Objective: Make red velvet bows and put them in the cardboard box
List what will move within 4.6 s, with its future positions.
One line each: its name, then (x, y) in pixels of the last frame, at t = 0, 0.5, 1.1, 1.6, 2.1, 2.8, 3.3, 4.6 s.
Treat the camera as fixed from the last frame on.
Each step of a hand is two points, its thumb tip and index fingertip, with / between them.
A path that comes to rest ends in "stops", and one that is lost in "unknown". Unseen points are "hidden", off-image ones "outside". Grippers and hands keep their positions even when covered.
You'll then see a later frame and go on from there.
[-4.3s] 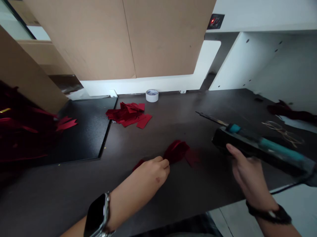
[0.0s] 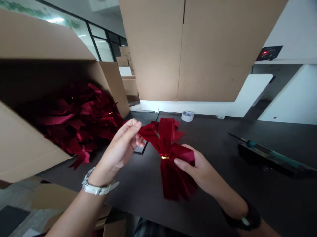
red velvet bow with gold tie: (167, 158) (169, 154) (181, 177) (187, 176) (189, 173) stops
short red velvet strip: hidden hidden hidden (175, 135) (188, 146) (192, 150) (191, 150) (197, 150)
left hand: (143, 123)/(137, 132) (166, 147)/(161, 153) (178, 168)/(176, 169) (177, 140)/(179, 141) (187, 152)/(188, 153) (190, 156)/(186, 148) (189, 153)/(187, 155) (190, 175)/(187, 164)
right hand: (172, 159)/(174, 157) (177, 166)/(171, 156) (193, 176)/(188, 178) (188, 167)/(189, 173) (190, 150)/(189, 148) (191, 149)/(192, 151) (191, 149)/(196, 153) (193, 151)/(194, 153)

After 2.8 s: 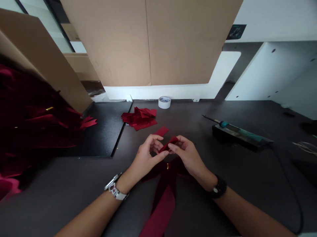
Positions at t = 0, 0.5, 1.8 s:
left hand: (167, 151)/(163, 142) (166, 149)/(165, 151) (169, 172)/(165, 160)

